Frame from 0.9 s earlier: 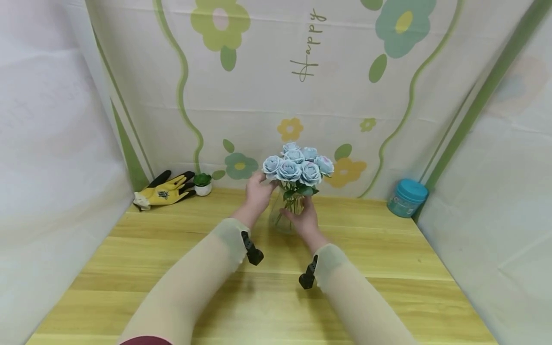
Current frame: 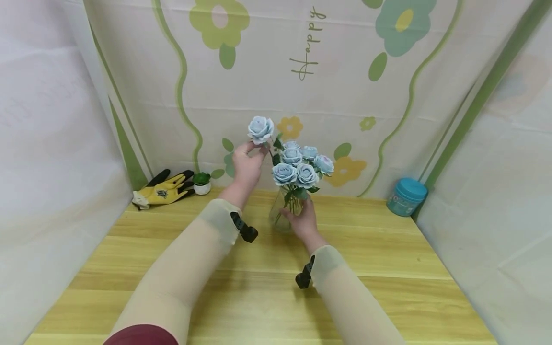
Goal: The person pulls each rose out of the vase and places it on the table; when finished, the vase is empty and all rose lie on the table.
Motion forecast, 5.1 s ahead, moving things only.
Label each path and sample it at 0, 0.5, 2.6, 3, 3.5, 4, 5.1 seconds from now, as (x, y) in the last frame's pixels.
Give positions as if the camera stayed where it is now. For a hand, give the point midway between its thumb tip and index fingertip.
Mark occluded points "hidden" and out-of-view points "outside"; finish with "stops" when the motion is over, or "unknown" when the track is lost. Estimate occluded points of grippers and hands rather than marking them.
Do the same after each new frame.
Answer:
light blue rose: (260, 129) (217, 99) (166, 215) stops
light blue rose: (284, 173) (284, 173) (284, 173) (284, 173) (284, 173) (279, 170) (210, 84)
left hand: (267, 143) (232, 119) (152, 208) (204, 178) (273, 186) (286, 182) (228, 105)

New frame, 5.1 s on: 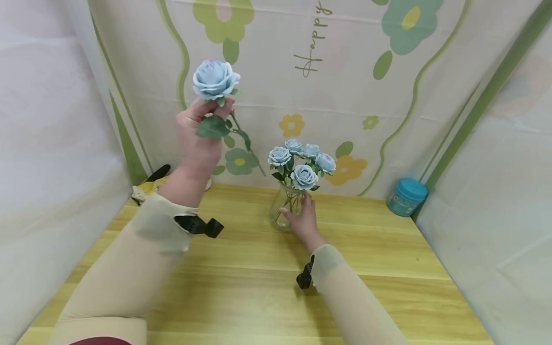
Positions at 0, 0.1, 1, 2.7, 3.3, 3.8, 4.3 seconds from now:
light blue rose: (215, 80) (211, 81) (201, 187) (194, 211) stops
light blue rose: (279, 156) (279, 156) (279, 156) (279, 156) (279, 156) (286, 153) (295, 152)
left hand: (231, 101) (224, 104) (192, 201) (195, 180) (278, 173) (288, 170) (292, 172)

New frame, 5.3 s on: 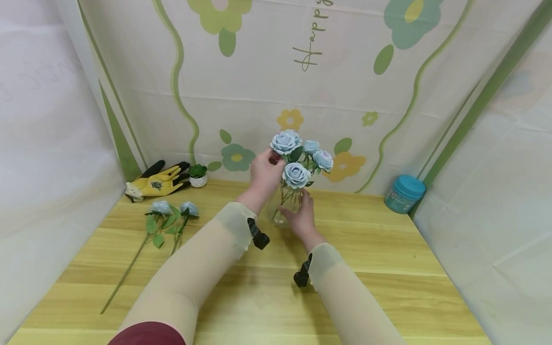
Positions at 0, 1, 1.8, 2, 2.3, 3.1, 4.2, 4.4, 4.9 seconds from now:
light blue rose: (285, 143) (265, 124) (199, 111) (212, 150) (218, 191) (217, 209) (215, 209) (215, 209) hidden
light blue rose: (296, 175) (296, 175) (296, 175) (296, 175) (296, 175) (296, 175) (293, 174) (294, 164) (270, 125)
left hand: (284, 159) (269, 134) (207, 130) (212, 165) (216, 207) (202, 213) (292, 181) (292, 174) (280, 143)

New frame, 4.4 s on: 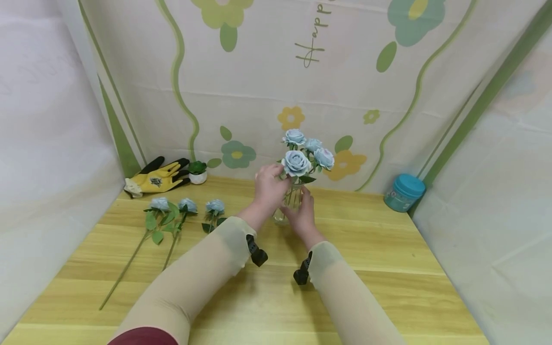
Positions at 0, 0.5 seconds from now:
light blue rose: (296, 163) (272, 123)
left hand: (292, 172) (282, 141)

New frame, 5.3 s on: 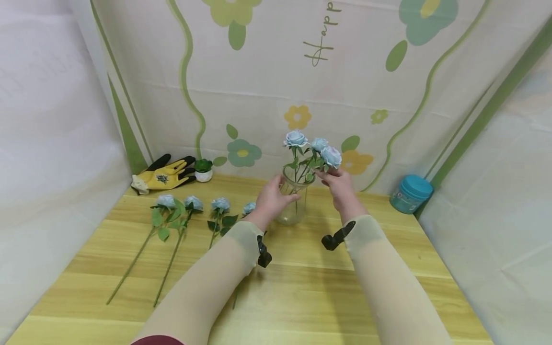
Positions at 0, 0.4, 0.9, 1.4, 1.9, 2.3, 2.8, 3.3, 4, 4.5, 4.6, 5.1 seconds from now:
light blue rose: (331, 157) (343, 135) (405, 86) (373, 148) (332, 212) (329, 218) (324, 219) stops
light blue rose: (320, 145) (320, 145) (320, 145) (320, 145) (320, 145) (320, 145) (320, 145) (320, 145) (324, 147) (345, 118) (357, 107) (437, 77)
right hand: (318, 167) (329, 151) (380, 110) (370, 171) (336, 232) (334, 237) (345, 198) (327, 167) (315, 159) (332, 132) (341, 123) (407, 100)

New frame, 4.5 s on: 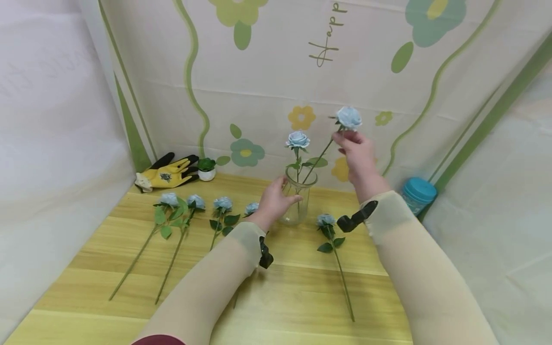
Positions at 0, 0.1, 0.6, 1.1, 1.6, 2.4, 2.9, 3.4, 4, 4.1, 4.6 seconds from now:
light blue rose: (348, 118) (361, 107) (445, 77) (368, 179) (365, 217) (359, 222) (360, 222) hidden hidden hidden hidden
right hand: (336, 133) (345, 124) (413, 102) (369, 195) (367, 234) (371, 227) (361, 176) (317, 162) (297, 156) stops

